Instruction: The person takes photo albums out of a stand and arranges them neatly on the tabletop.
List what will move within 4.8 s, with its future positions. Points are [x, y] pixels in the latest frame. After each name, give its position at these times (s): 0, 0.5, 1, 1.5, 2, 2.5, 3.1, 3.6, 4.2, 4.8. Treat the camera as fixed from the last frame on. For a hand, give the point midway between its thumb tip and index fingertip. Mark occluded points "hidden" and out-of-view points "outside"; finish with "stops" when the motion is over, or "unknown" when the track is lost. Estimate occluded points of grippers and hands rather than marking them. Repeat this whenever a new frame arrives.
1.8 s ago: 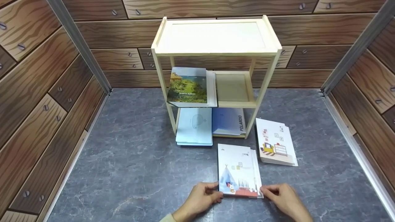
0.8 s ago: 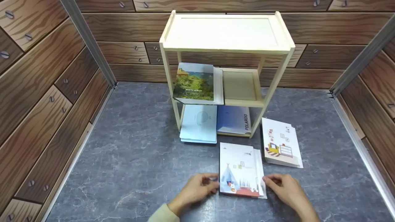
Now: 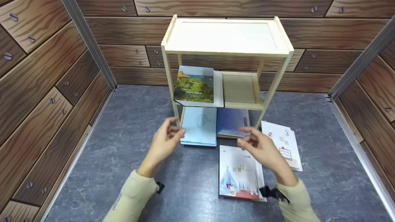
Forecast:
photo album with green landscape cover: [197, 86] [197, 86] [197, 86] [199, 86] [200, 88] [199, 94] [199, 98] [199, 98] [200, 104] [200, 119]
left hand: [189, 128] [188, 113] [186, 105] [187, 105] [187, 106] [185, 112] [183, 110] [184, 111] [185, 118] [185, 135]
right hand: [242, 139] [232, 117] [226, 112] [227, 110] [228, 111] [229, 117] [232, 117] [230, 120] [230, 128] [229, 145]

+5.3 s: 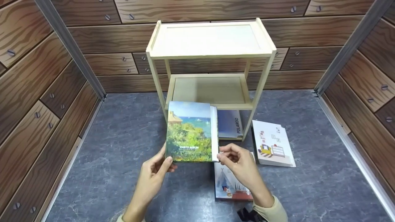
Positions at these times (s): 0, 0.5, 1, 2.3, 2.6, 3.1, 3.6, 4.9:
photo album with green landscape cover: [192, 131] [190, 140] [189, 151] [187, 169] [188, 173] [187, 177] [187, 178] [184, 179]
left hand: [177, 150] [176, 158] [176, 168] [173, 184] [175, 187] [175, 191] [174, 192] [171, 194]
right hand: [222, 155] [220, 163] [218, 173] [214, 188] [215, 192] [213, 197] [211, 201] [207, 206]

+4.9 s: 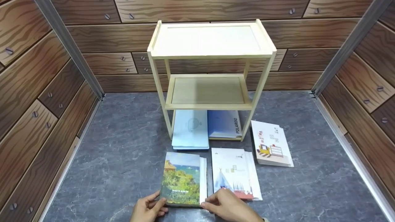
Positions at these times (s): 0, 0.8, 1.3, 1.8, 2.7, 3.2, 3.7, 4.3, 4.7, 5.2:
left hand: [171, 194] [171, 197] [170, 184] [194, 170] [213, 149] [216, 143] [219, 141] stops
right hand: [207, 206] [209, 206] [210, 206] [224, 182] [243, 150] [240, 143] [237, 141] stops

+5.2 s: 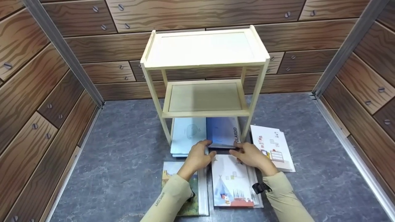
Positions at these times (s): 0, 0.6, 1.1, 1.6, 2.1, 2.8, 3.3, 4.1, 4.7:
left hand: [219, 149] [218, 145] [219, 146] [218, 145] [219, 145] [220, 144] [218, 143] [216, 147] [210, 146]
right hand: [236, 149] [244, 151] [242, 151] [241, 150] [240, 148] [241, 147] [241, 147] [241, 153] [239, 156]

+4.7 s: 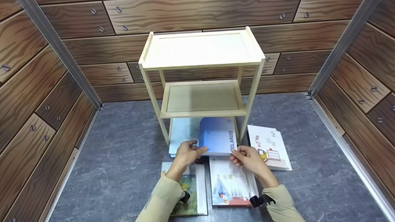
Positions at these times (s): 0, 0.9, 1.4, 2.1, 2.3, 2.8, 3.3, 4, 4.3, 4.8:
blue Polaroid album: [217, 136] [213, 144] [206, 150] [196, 158] [193, 160] [185, 164] [177, 167] [164, 170] [158, 173] [152, 175]
left hand: [208, 146] [204, 157] [198, 164] [188, 172] [185, 174] [177, 178] [169, 181] [156, 184] [151, 186] [144, 188]
right hand: [237, 156] [233, 167] [226, 174] [217, 182] [215, 183] [209, 187] [204, 187] [205, 187] stops

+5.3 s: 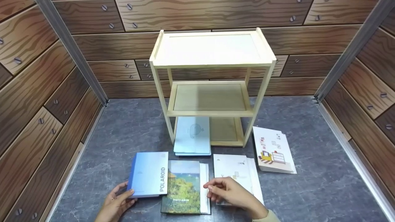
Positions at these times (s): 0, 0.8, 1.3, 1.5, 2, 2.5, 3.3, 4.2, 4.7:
blue Polaroid album: [148, 175] [143, 180] [144, 180] [143, 180] [144, 180] [140, 182] stops
left hand: [141, 186] [136, 189] [135, 191] [135, 193] [135, 194] [136, 185] [173, 160] [181, 148] [184, 148]
right hand: [212, 188] [212, 190] [213, 189] [214, 189] [214, 189] [215, 186] [220, 167] [221, 148] [216, 147]

